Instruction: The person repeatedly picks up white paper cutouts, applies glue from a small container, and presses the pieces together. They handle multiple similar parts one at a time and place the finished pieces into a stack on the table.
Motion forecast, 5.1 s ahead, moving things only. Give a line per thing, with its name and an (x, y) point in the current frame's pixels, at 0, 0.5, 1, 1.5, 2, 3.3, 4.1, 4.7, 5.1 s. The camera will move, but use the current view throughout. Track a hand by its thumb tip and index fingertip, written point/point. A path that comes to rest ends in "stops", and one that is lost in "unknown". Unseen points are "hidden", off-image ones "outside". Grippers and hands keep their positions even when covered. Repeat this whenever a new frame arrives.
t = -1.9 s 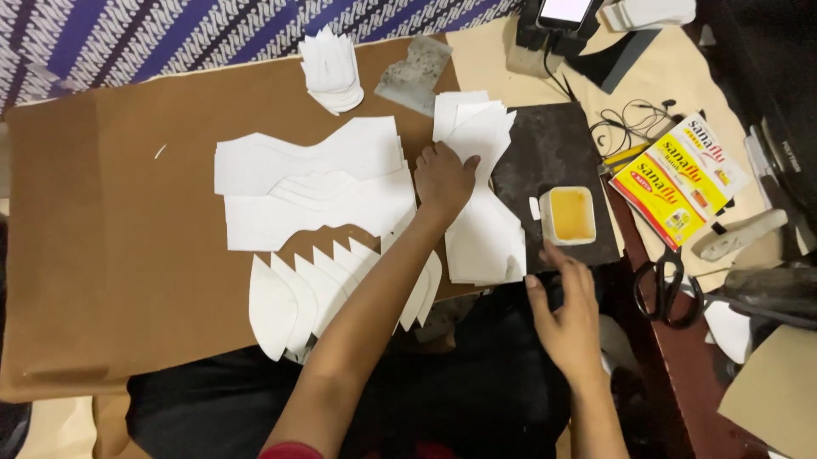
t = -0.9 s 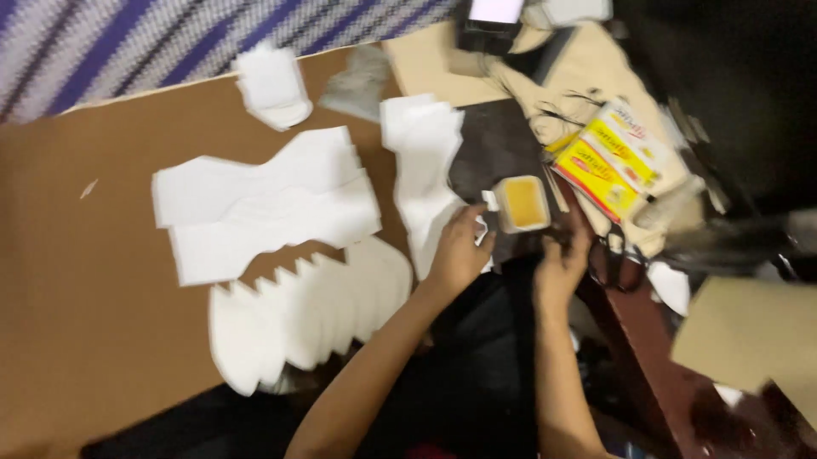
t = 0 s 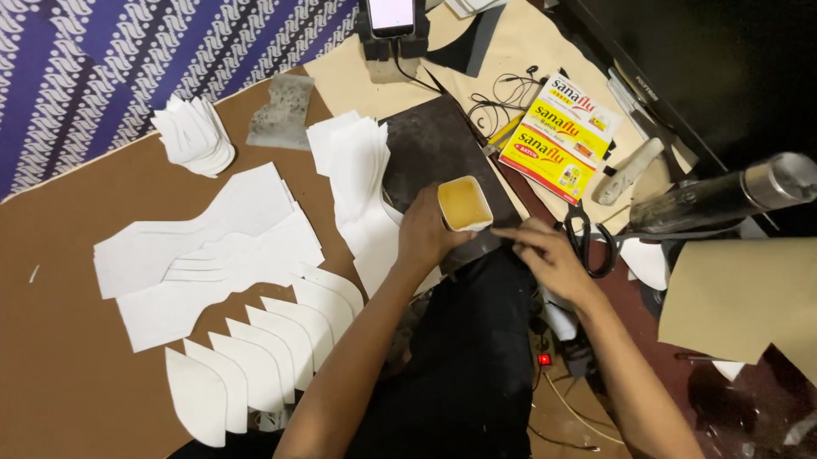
blue and yellow printed booklet: (558, 138) (564, 133) (563, 133) (647, 125) (478, 214) (495, 186) (479, 190) stops
left hand: (477, 239)/(441, 186) (455, 261)/(427, 184) (414, 247)/(400, 203) (437, 234)/(435, 212) (449, 228)/(435, 225) (471, 208)/(476, 208) (97, 438)/(56, 450) (97, 432)/(140, 423) (181, 411)/(175, 399)
right hand: (514, 249)/(497, 234) (533, 180)/(544, 146) (526, 178)/(543, 140) (643, 190)/(691, 164) (503, 255)/(539, 241) (431, 163)/(444, 123) (357, 270)/(354, 249) (351, 301)/(353, 278) (347, 312)/(345, 279)

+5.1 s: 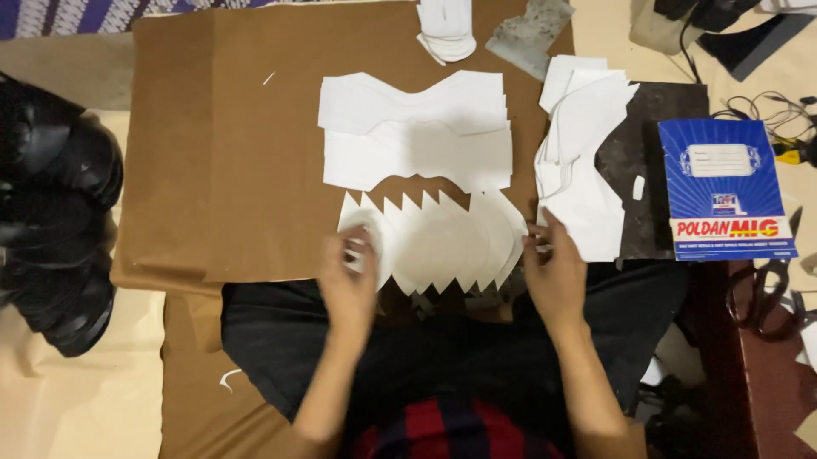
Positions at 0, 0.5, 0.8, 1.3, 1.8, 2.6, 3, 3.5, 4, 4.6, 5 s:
leaf-shaped white cutout: (508, 237) (508, 237) (508, 237) (508, 237) (513, 237) (503, 236) (532, 257) (593, 278) (625, 289) (592, 270) (579, 244)
long notched white cutout: (414, 108) (414, 108) (414, 108) (414, 108) (414, 108) (414, 108) (414, 108) (414, 108) (420, 90) (503, 230) (471, 263)
left hand: (365, 246)/(365, 234) (469, 270)/(487, 251) (476, 259)/(488, 243) (476, 262)/(487, 242) (479, 261)/(485, 246) (496, 227)/(501, 235) (461, 201)/(463, 194) (343, 117)/(319, 106) (378, 64)/(370, 54) (540, 140)/(531, 88) (477, 291)/(496, 288)
right hand: (526, 240)/(544, 209) (517, 227)/(524, 185) (518, 227)/(524, 176) (510, 229)/(522, 182) (521, 233)/(537, 184) (487, 293)/(534, 227) (537, 267)/(542, 241) (602, 282)/(602, 263) (620, 300)/(622, 264) (577, 295)/(553, 272) (574, 246)/(562, 212)

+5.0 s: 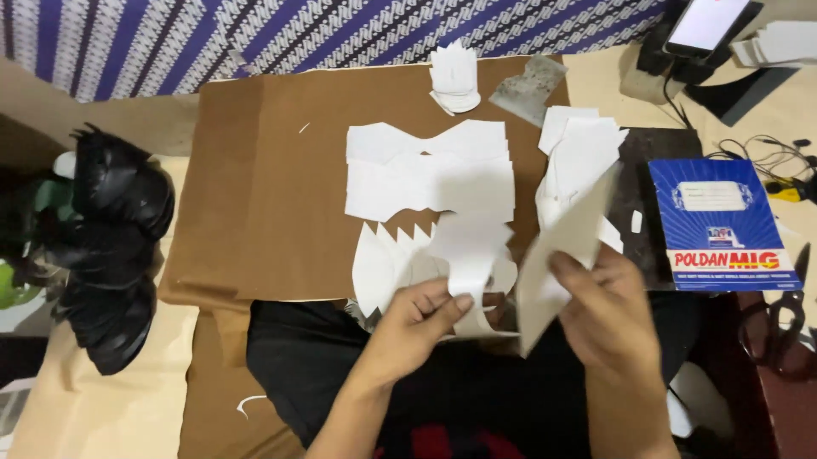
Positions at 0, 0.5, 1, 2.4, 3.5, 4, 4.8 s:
leaf-shaped white cutout: (564, 261) (536, 328) (532, 331) (530, 336) (524, 370) (517, 376) (505, 376)
long notched white cutout: (470, 280) (458, 303) (467, 315) (470, 322) (476, 339) (483, 340) (485, 336)
left hand: (469, 297)/(487, 297) (451, 312)/(427, 340) (458, 319)/(433, 348) (463, 327)/(471, 345) (471, 362)/(452, 355) (478, 378)/(462, 348) (476, 369)/(455, 360)
right hand: (556, 261)/(547, 232) (517, 335)/(529, 306) (510, 336)/(527, 309) (500, 340)/(522, 314) (493, 373)/(501, 368) (493, 375)/(497, 371) (499, 376)/(500, 363)

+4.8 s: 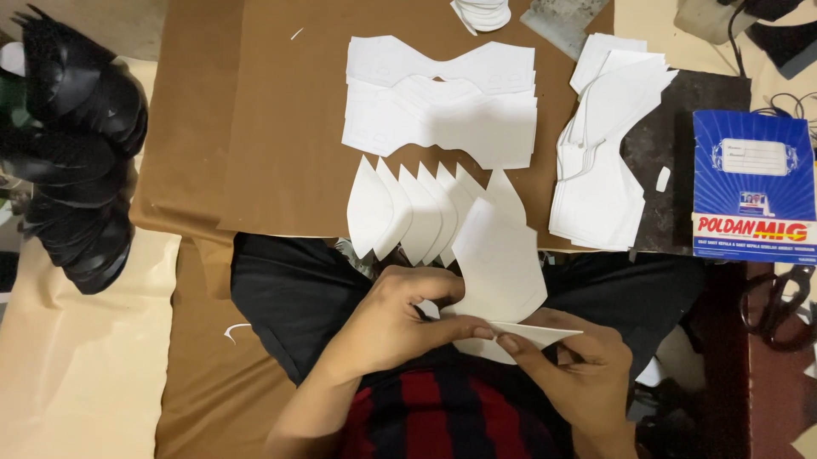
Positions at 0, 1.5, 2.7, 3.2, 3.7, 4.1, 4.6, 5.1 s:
leaf-shaped white cutout: (513, 338) (511, 296) (498, 291) (511, 282) (514, 278) (512, 275) (516, 279) (520, 279)
long notched white cutout: (493, 293) (498, 266) (490, 267) (500, 263) (502, 259) (504, 257) stops
left hand: (488, 333)/(465, 320) (498, 288)/(499, 265) (496, 295)/(482, 273) (506, 292)/(490, 269) (504, 288)/(480, 286) (493, 279)/(457, 285) (492, 281)/(472, 287) (486, 284)/(469, 293)
right hand: (507, 337)/(510, 324) (506, 298)/(506, 303) (511, 279)/(512, 292) (516, 276)/(552, 246) (512, 261)/(536, 227) (503, 256)/(520, 227) (512, 251)/(529, 222) (502, 252)/(517, 224)

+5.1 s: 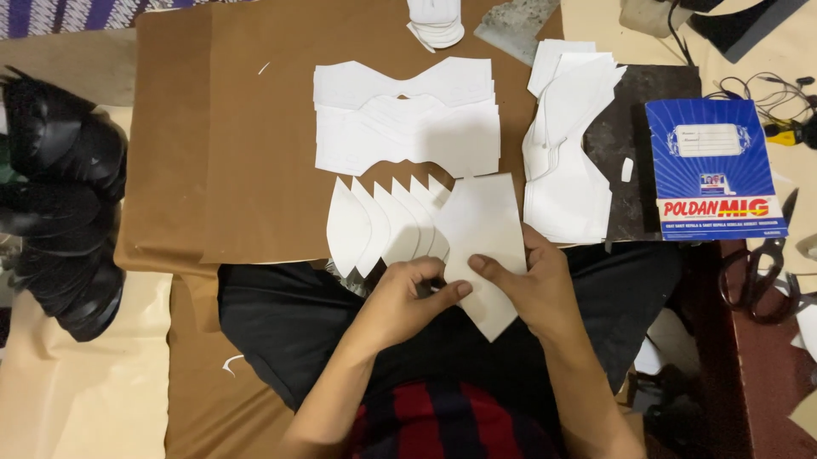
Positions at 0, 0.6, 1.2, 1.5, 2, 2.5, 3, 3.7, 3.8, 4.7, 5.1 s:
leaf-shaped white cutout: (492, 280) (488, 287) (484, 285) (484, 283) (479, 271) (480, 271) (472, 267) (462, 262) (454, 255) stops
long notched white cutout: (480, 260) (466, 253) (464, 256) (464, 255) (463, 254) (463, 255) (458, 255) (452, 253) (445, 247) stops
left hand: (460, 289)/(445, 300) (449, 260)/(443, 293) (446, 271)/(442, 301) (446, 278)/(444, 296) (442, 263)/(439, 287) (453, 272)/(453, 286) (451, 262)/(456, 269) (448, 250)/(446, 248) (433, 243)/(434, 241) (472, 264)/(462, 250) (451, 249)/(448, 243)
right hand: (470, 256)/(484, 227) (456, 273)/(460, 232) (455, 269)/(472, 227) (457, 265)/(473, 230) (461, 266)/(469, 238) (464, 272)/(476, 232) (469, 281)/(473, 238) (468, 294)/(469, 245) (471, 287)/(474, 244) (468, 280)/(482, 253) (465, 276)/(478, 266)

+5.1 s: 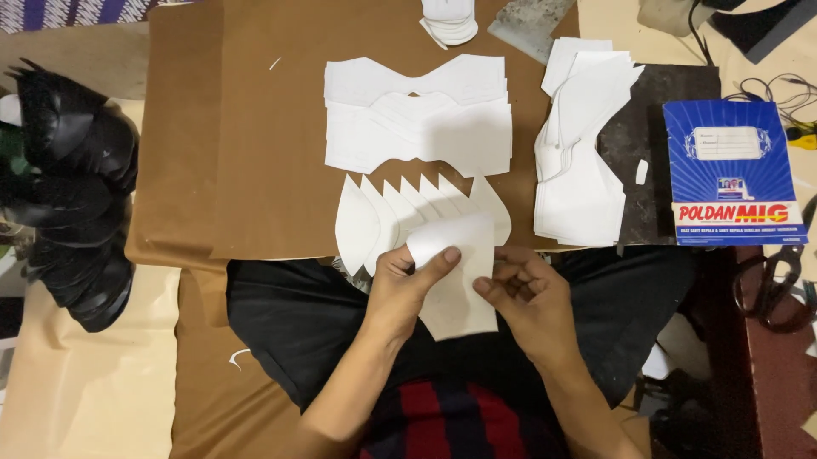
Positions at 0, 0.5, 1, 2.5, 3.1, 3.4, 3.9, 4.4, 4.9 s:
leaf-shaped white cutout: (462, 261) (468, 255) (478, 268) (467, 292) (485, 169) (483, 145) (458, 102) outside (454, 5)
long notched white cutout: (453, 254) (456, 248) (467, 256) (471, 272) (488, 146) (485, 128) (459, 87) outside outside
left hand: (462, 251)/(459, 244) (459, 258)/(455, 252) (461, 259)/(463, 256) (453, 283)/(425, 288) (329, 167)/(390, 136) (446, 122)/(406, 141) (393, 106)/(400, 107) outside (379, 8)/(380, 19)
right hand: (476, 278)/(489, 268) (465, 281)/(466, 271) (464, 281)/(465, 266) (489, 264)/(499, 245) (563, 136)/(547, 166) (559, 118)/(516, 123) (525, 101)/(518, 119) outside outside

